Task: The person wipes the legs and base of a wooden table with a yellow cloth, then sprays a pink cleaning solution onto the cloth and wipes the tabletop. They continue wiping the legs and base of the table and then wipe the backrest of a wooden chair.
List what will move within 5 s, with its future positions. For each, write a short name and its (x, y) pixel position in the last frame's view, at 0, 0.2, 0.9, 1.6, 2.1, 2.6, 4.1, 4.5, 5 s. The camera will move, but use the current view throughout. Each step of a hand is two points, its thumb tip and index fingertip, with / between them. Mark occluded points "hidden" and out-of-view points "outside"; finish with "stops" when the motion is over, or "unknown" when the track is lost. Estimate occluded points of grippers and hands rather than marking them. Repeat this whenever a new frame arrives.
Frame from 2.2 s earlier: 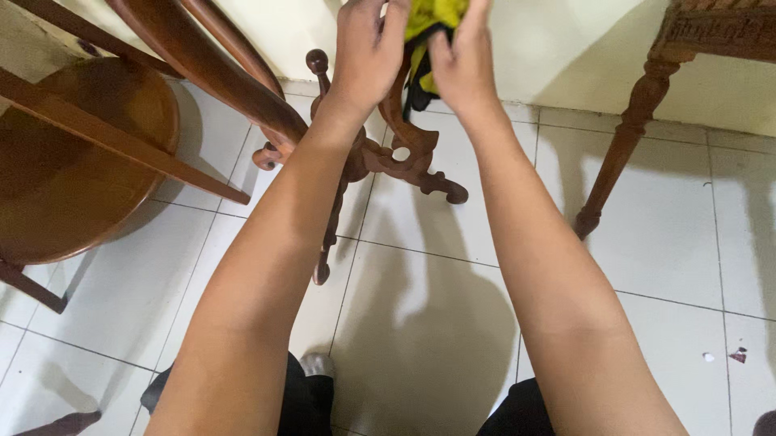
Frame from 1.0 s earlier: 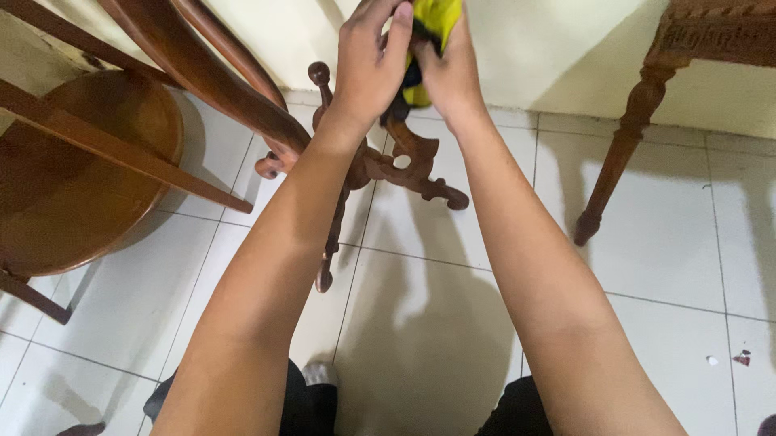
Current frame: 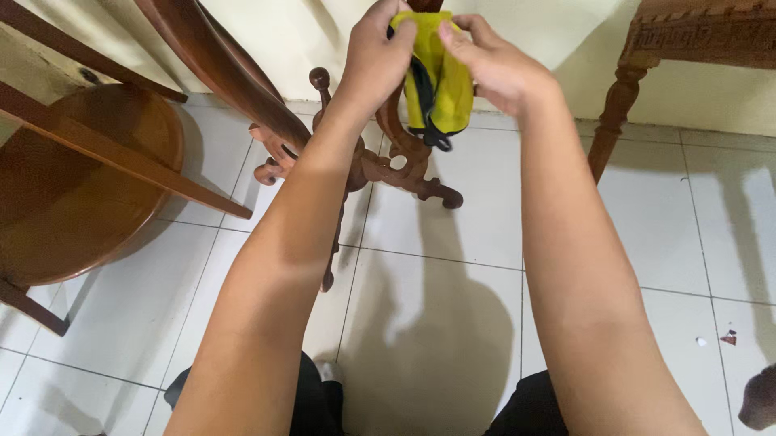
yellow cloth with black trim: (438, 75) (441, 64) (452, 111) (458, 88) (447, 94) (451, 87) (431, 114) (438, 123) (433, 51)
left hand: (407, 20)/(409, 20) (401, 4)/(408, 15) (426, 25)/(396, 35) (429, 68)/(416, 48) (410, 36)/(409, 19) (430, 64)/(415, 56) (435, 98)/(410, 63) (427, 93)/(409, 67) (411, 12)/outside
right hand: (439, 42)/(446, 26) (455, 73)/(451, 57) (455, 83)/(444, 80) (472, 65)/(462, 58) (480, 62)/(473, 47) (479, 49)/(482, 41) (449, 97)/(451, 89) (438, 108)/(442, 92) (448, 31)/(462, 16)

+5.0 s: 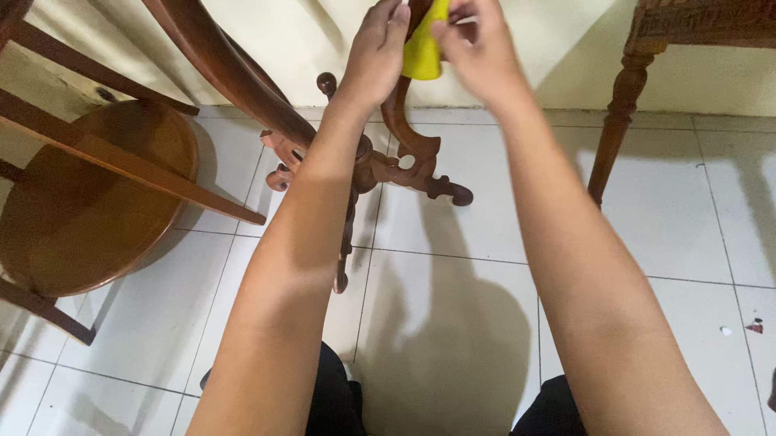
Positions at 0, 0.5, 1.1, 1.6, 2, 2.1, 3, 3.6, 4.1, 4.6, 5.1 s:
yellow cloth with black trim: (424, 48) (420, 24) (429, 11) (436, 11) (429, 16) (428, 17) (414, 27) (423, 68) (432, 57) (423, 19) (431, 31)
left hand: (401, 12)/outside (378, 3)/(405, 5) (362, 3)/(385, 9) (376, 9)/(390, 16) (372, 5)/(400, 17) (371, 6)/(399, 19) (369, 9)/(393, 15) (406, 32)/(399, 2) (406, 38)/(396, 19) (399, 39)/(395, 13) (384, 44)/(393, 30)
right hand: (438, 28)/(450, 12) (428, 56)/(420, 5) (433, 67)/(404, 17) (442, 48)/outside unknown

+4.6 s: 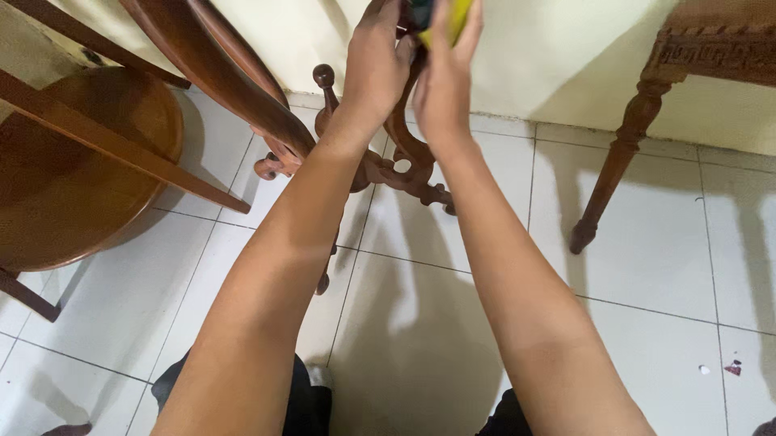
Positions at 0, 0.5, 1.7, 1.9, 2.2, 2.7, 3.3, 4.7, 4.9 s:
yellow cloth with black trim: (439, 17) (447, 31) (443, 6) (434, 12) (418, 30) (397, 46) (390, 68) (379, 101) (384, 78)
left hand: (413, 36)/(411, 8) (396, 40)/(406, 25) (447, 70)/(464, 24) (443, 70)/(450, 27) (422, 61)/(407, 15) (393, 46)/(376, 9) (378, 62)/(366, 28) (377, 112)/(355, 77) (379, 97)/(369, 55)
right hand: (443, 61)/outside (429, 68)/(406, 21) (470, 13)/(481, 7) (445, 47)/(456, 28) (434, 41)/(436, 31) (432, 49)/(431, 40) (410, 43)/(405, 44) (402, 62)/(400, 33) (400, 65)/(401, 39)

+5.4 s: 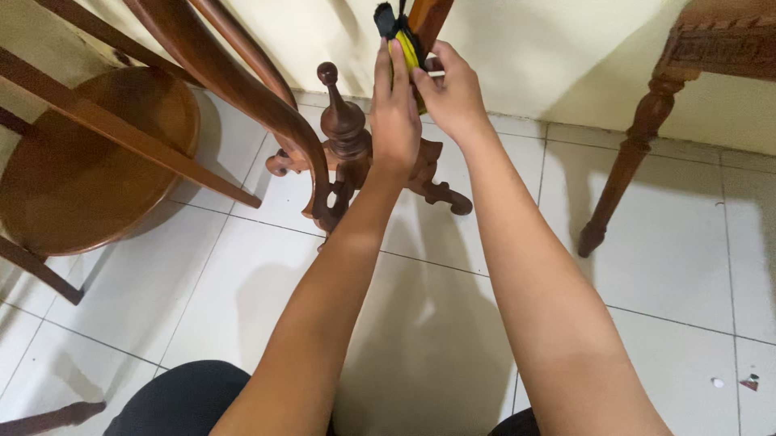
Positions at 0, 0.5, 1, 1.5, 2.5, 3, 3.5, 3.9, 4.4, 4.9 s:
yellow cloth with black trim: (406, 48) (412, 45) (431, 32) (408, 66) (422, 42) (424, 49) (426, 49) (436, 23) (452, 26) (426, 63)
left hand: (403, 85)/(394, 38) (406, 80)/(399, 33) (417, 71)/(414, 12) (403, 97)/(395, 40) (412, 86)/(403, 39) (405, 75)/(397, 45) (389, 64)/(401, 45) stops
right hand: (418, 71)/(425, 47) (425, 53)/(433, 17) (427, 49)/(426, 23) (427, 59)/(436, 23) (434, 47)/(448, 20) (429, 60)/(431, 39) (431, 62)/(426, 45) (454, 12)/(452, 13) (459, 6)/(459, 12) (421, 65)/(425, 53)

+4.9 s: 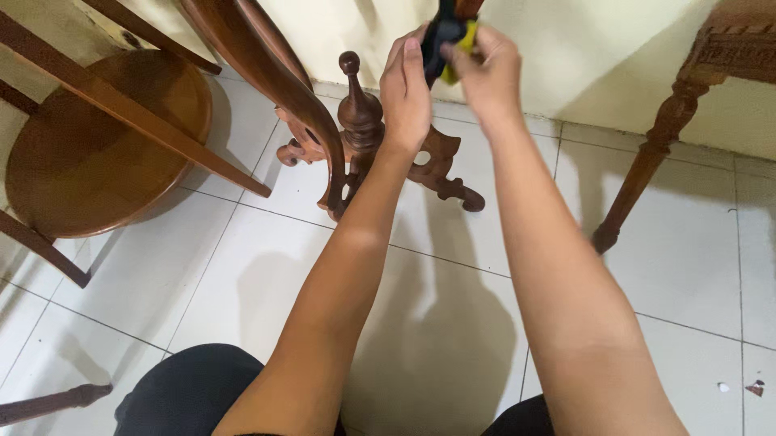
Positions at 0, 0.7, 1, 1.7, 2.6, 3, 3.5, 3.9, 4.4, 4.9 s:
yellow cloth with black trim: (449, 46) (450, 40) (430, 92) (431, 122) (429, 113) (429, 144) (461, 47) (456, 48) (488, 39) (493, 9)
left hand: (408, 43)/(426, 27) (402, 49)/(428, 32) (401, 52)/(427, 33) (413, 65)/(430, 39) (411, 110)/(410, 82) (414, 116)/(411, 92) (418, 98)/(419, 81) (419, 85)/(410, 60) (424, 77)/(417, 57) (429, 72)/(419, 47)
right hand: (444, 48)/(448, 35) (451, 47)/(450, 32) (425, 99)/(423, 88) (428, 129)/(427, 122) (430, 120)/(426, 108) (439, 148)/(436, 140) (459, 50)/(467, 33) (460, 54)/(472, 31) (458, 83)/(468, 32) (441, 68)/(449, 12)

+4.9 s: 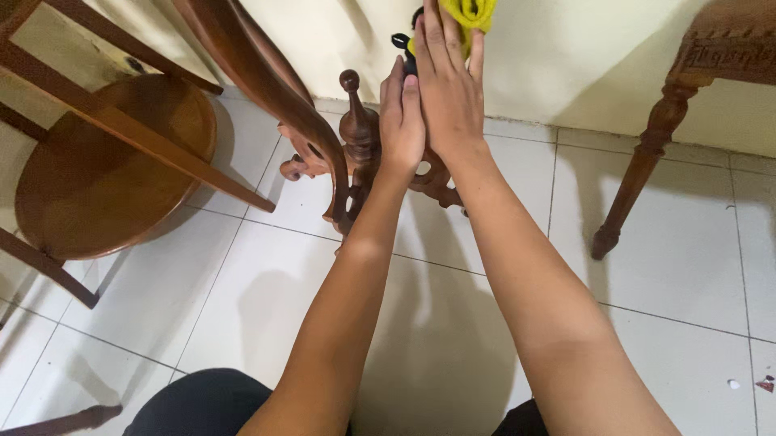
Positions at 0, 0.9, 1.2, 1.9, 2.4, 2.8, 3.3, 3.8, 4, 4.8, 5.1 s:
yellow cloth with black trim: (461, 22) (441, 31) outside (446, 40) (433, 70) (440, 56) (450, 44) (426, 85) (431, 77) (420, 109) (425, 82)
left hand: (407, 81)/(397, 60) (439, 66)/(431, 13) (448, 58)/outside (434, 68)/(425, 7) (425, 67)/(422, 17) (429, 55)/(423, 14) (439, 30)/outside (421, 81)/(408, 43) (426, 69)/(412, 28) (412, 100)/(393, 72) (421, 87)/(404, 56)
right hand: (417, 78)/(421, 26) (466, 67)/(464, 37) (470, 60)/(478, 23) (462, 40)/(473, 16) (455, 44)/(463, 22) (457, 41)/(463, 28) (461, 46)/(463, 33) (455, 41)/(460, 25) (453, 43)/(459, 26) (440, 57)/(450, 27) (441, 53)/(448, 35)

